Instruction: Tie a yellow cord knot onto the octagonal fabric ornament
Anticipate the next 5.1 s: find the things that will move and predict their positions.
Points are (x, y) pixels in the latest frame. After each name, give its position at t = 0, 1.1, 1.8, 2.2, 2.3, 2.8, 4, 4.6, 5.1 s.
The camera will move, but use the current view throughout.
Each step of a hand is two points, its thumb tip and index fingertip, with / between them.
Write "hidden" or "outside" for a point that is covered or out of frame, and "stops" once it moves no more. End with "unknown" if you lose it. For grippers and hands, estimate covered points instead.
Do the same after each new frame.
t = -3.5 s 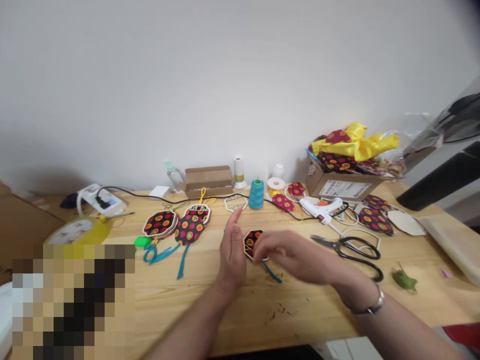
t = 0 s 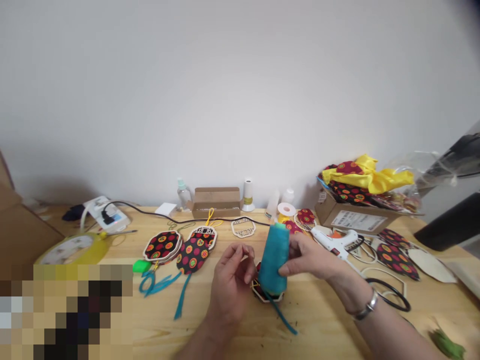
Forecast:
teal thread cone: (275, 258) (255, 199) (257, 205) stops
yellow cord spool: (286, 213) (286, 213) (286, 213) (286, 213) (286, 213) (286, 213) (294, 281) (299, 202) (381, 223)
red patterned fabric piece: (293, 228) (293, 228) (293, 228) (293, 228) (296, 230) (348, 231) hidden hidden (367, 262)
length of yellow cord: hidden hidden hidden hidden hidden hidden hidden (274, 235) (300, 227)
left hand: (245, 246)/(247, 254) (288, 295)/(293, 304) (282, 288)/(289, 285) (282, 287)/(288, 285) (282, 286)/(288, 284) (282, 288)/(288, 284) (300, 307)/(273, 247) (258, 256)/(262, 268) (231, 251)/(230, 262)
right hand: (283, 276)/(273, 263) (254, 208)/(260, 202) (283, 208)/(296, 211) (292, 217)/(295, 221) (292, 222)/(294, 220) (351, 226)/(347, 227) (304, 259)/(278, 237) (305, 197)/(302, 196) (375, 192)/(351, 190)

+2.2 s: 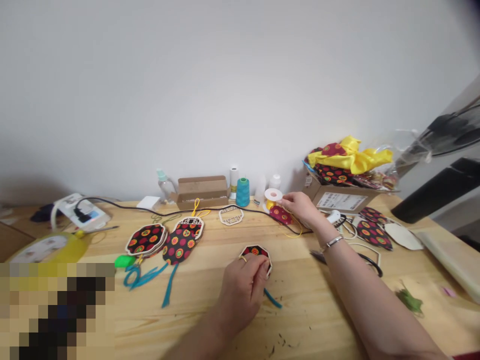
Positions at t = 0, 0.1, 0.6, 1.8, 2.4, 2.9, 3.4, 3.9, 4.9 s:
yellow cord spool: (272, 199) (272, 199) (272, 199) (267, 264) (282, 187) (355, 202) (275, 199) stops
red patterned fabric piece: (281, 214) (280, 215) (328, 211) hidden hidden (348, 238) stops
length of yellow cord: hidden hidden hidden hidden (256, 221) (278, 211) (257, 236) (251, 244) (260, 223)
left hand: (265, 269)/(271, 266) (265, 268)/(272, 266) (265, 270)/(271, 266) (278, 286)/(254, 232) (239, 242)/(244, 253) (210, 240)/(207, 251) (240, 264)/(248, 280) (243, 258)/(254, 272) (249, 247)/(257, 252)
right hand: (278, 203)/(282, 206) (278, 208)/(280, 206) (332, 207)/(329, 208) (276, 242)/(254, 222) (287, 182)/(285, 181) (351, 171)/(329, 171) (275, 199)/(274, 187) (278, 224)/(259, 213) (284, 188)/(283, 193)

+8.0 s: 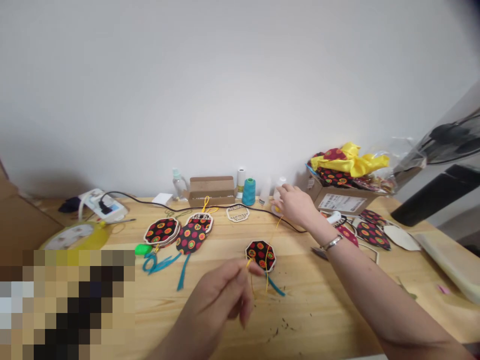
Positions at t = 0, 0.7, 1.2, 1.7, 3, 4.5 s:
length of yellow cord: (255, 270) (265, 188) (269, 197) (277, 193) (282, 196) (274, 215)
left hand: (239, 292)/(250, 292) (262, 196)/(267, 198) (269, 201)/(274, 209) (272, 205)/(276, 210) (267, 212)/(271, 218) (261, 226)/(264, 233)
right hand: (274, 201)/(276, 194) (273, 191)/(270, 200) (271, 187)/(271, 194) (288, 174)/(286, 183) (297, 176)/(299, 185) (291, 204)/(292, 206)

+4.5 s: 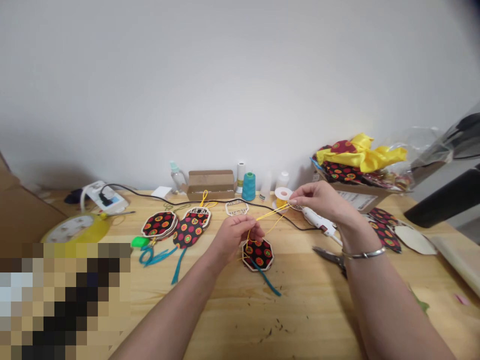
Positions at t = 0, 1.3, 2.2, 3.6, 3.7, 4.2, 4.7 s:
length of yellow cord: (272, 212) (256, 206) (275, 208) (274, 214) (277, 207) (289, 197) (290, 199)
left hand: (257, 224)/(261, 231) (254, 217)/(258, 229) (266, 228)/(267, 242) (267, 226)/(275, 225) (269, 227)/(274, 228) (269, 232)/(271, 236) (264, 226)/(265, 234)
right hand: (290, 201)/(292, 203) (250, 210)/(256, 223) (290, 176)/(288, 185) (287, 181)/(285, 190) (290, 179)/(288, 188) (305, 171)/(303, 179) (311, 170)/(309, 179)

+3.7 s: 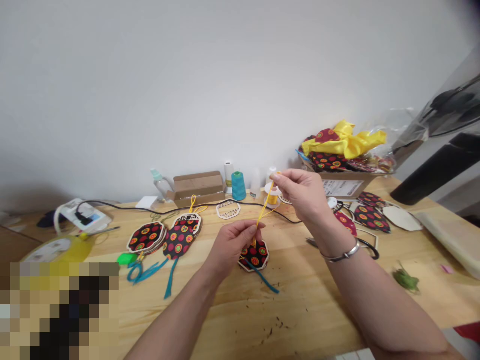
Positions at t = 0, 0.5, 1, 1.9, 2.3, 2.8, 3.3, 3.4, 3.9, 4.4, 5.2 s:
black scissors: (353, 250) (353, 250) (353, 250) (353, 250) (353, 250) (353, 250) (353, 250) (353, 250) (353, 250) (353, 250) (338, 255)
length of yellow cord: (265, 205) (276, 193) (277, 195) (246, 221) (246, 223) (246, 224) (248, 226) (244, 221) (248, 214) (258, 208) (248, 219)
left hand: (258, 227)/(265, 227) (259, 231)/(262, 235) (254, 226)/(257, 233) (241, 224)/(244, 234) (241, 226)/(243, 231) (245, 228)/(248, 234) (243, 225)/(247, 231) (243, 225)/(247, 232) (234, 219)/(238, 225) stops
right hand: (274, 175)/(274, 185) (289, 165)/(288, 173) (295, 164)/(294, 173) (245, 231)/(232, 229) (251, 224)/(258, 231) (248, 227)/(257, 232) (252, 209)/(243, 211) (245, 218)/(236, 218) (267, 210)/(270, 215) (290, 190)/(286, 192) (356, 260)/(345, 253)

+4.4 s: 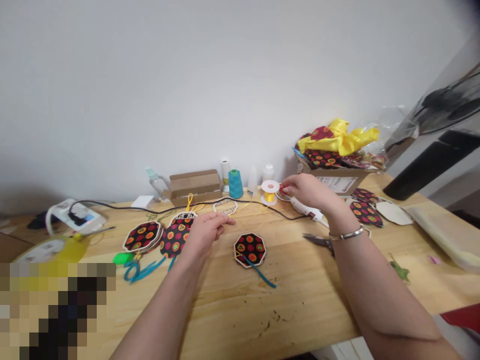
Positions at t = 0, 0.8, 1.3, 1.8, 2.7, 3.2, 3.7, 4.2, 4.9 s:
black scissors: (326, 243) (333, 248) (277, 240) (264, 240) (282, 258) (332, 250) stops
length of yellow cord: (255, 205) (245, 216) (243, 217) (243, 219) (243, 219) (242, 219) (244, 218) (240, 218) (240, 225)
left hand: (231, 217)/(235, 222) (232, 217)/(235, 223) (234, 218)/(237, 218) (238, 218)/(242, 215) (237, 218)/(240, 219) (236, 217)/(240, 220) (238, 216)/(241, 220) (236, 217)/(238, 221) (239, 222)/(242, 227)
right hand: (286, 187)/(282, 189) (350, 253)/(339, 247) (276, 249)/(274, 236) (263, 248)/(275, 242) (283, 272)/(296, 262) (338, 252)/(344, 260) (251, 227)/(247, 234) (249, 238)/(243, 238) (248, 229)/(244, 230)

